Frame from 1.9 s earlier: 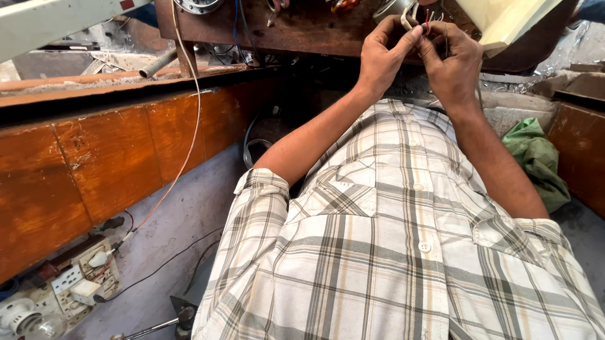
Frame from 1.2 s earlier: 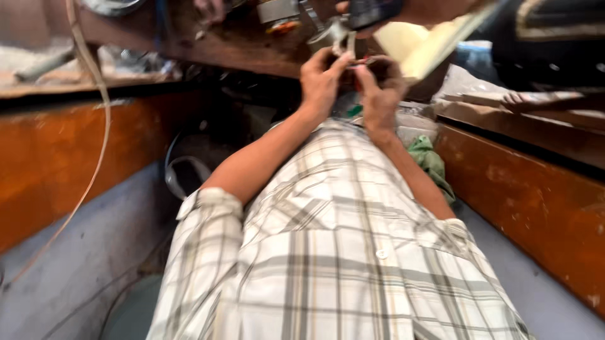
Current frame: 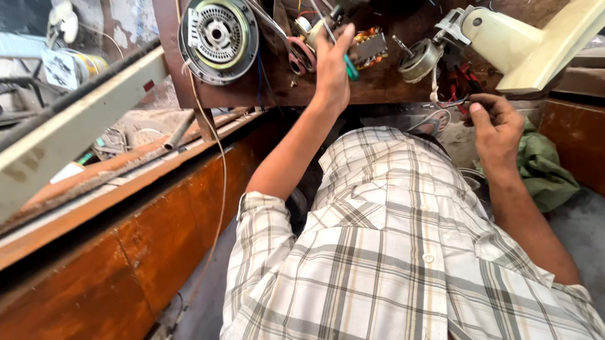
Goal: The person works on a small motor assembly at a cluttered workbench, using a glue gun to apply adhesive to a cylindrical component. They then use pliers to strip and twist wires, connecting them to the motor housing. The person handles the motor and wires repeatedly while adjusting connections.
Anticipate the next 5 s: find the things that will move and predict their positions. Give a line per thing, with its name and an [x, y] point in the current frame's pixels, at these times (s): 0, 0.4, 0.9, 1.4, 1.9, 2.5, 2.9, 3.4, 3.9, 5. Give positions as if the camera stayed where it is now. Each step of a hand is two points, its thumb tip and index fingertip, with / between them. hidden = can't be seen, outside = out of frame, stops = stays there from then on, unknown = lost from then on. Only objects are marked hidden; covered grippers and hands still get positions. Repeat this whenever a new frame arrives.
pink-handled scissors: [288, 42] [288, 42] [283, 37] [312, 86] [486, 143] [463, 155] [460, 140] [455, 150] [457, 133] [463, 149]
green-handled screwdriver: [342, 55] [342, 25] stops
white-sleeved motor wire bundle: [438, 97] [437, 102] [414, 99] [429, 109] [429, 109] [468, 91] [475, 103] [474, 109] [474, 129] [456, 95]
left hand: [347, 35]/[335, 24] [333, 40]/[308, 28] [310, 54]/[284, 48] [332, 100]/[329, 96] [413, 121]/[407, 107] [443, 97]/[449, 92] [443, 105]/[453, 103] [438, 108]/[447, 106] [437, 132]/[444, 129] [439, 105]/[444, 99]
right hand: [473, 105]/[471, 97] [458, 118]/[457, 113] [407, 118]/[406, 111] [378, 145]/[373, 123] [457, 159]/[478, 114] [457, 185]/[448, 164] [450, 158]/[445, 143] [443, 169]/[441, 151] [441, 169]/[440, 144] [450, 183]/[463, 150]

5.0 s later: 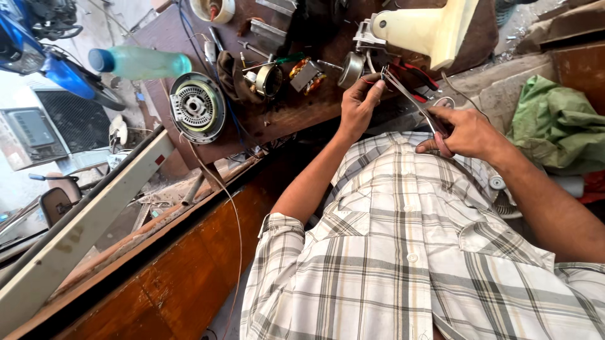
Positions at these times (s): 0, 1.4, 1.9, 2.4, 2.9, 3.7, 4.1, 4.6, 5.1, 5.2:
pink-handled scissors: [423, 110] [413, 99] [416, 86] [414, 97] [414, 96] [420, 103] [419, 104] [416, 104] [411, 107] [449, 86]
white-sleeved motor wire bundle: [376, 72] [393, 68] [395, 73] [405, 71] [404, 69] [391, 54] [392, 57] [387, 61] [392, 63] [393, 62]
left hand: [380, 84]/[385, 76] [382, 74]/[384, 69] [383, 75]/[386, 71] [396, 75]/[397, 67] [405, 83]/[399, 80] [383, 68]/[385, 58] [383, 70]/[386, 58] [380, 69]/[381, 60] [380, 65]/[384, 59] [377, 63]/[382, 57]
right hand: [426, 147]/[427, 112] [419, 125]/[421, 91] [415, 111]/[430, 79] [408, 127]/[419, 90] [405, 133]/[414, 97] [414, 138]/[428, 101] [420, 134]/[428, 102] [412, 135]/[425, 103] [414, 127]/[409, 111] [425, 115]/[422, 100]

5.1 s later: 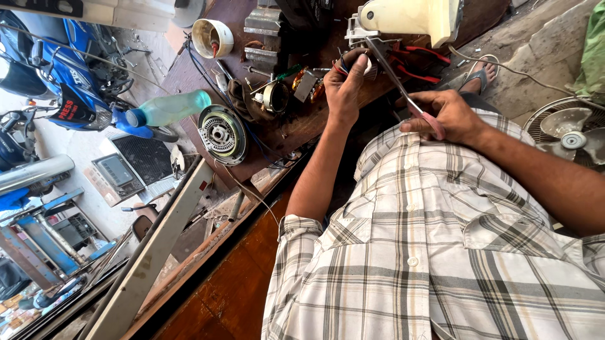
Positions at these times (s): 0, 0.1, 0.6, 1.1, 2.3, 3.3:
pink-handled scissors: [405, 94] [438, 64] [410, 89] [409, 90] [406, 94] [410, 86]
left hand: [361, 63]/[364, 54] [357, 61]/[361, 53] [370, 64]/[367, 49] [368, 73]/[367, 57] [370, 79]/[371, 69] [363, 65]/[363, 55]
right hand: [410, 116]/[407, 98] [416, 103]/[417, 84] [415, 123]/[420, 84] [414, 123]/[418, 87] [408, 130]/[405, 92] [417, 119]/[418, 78]

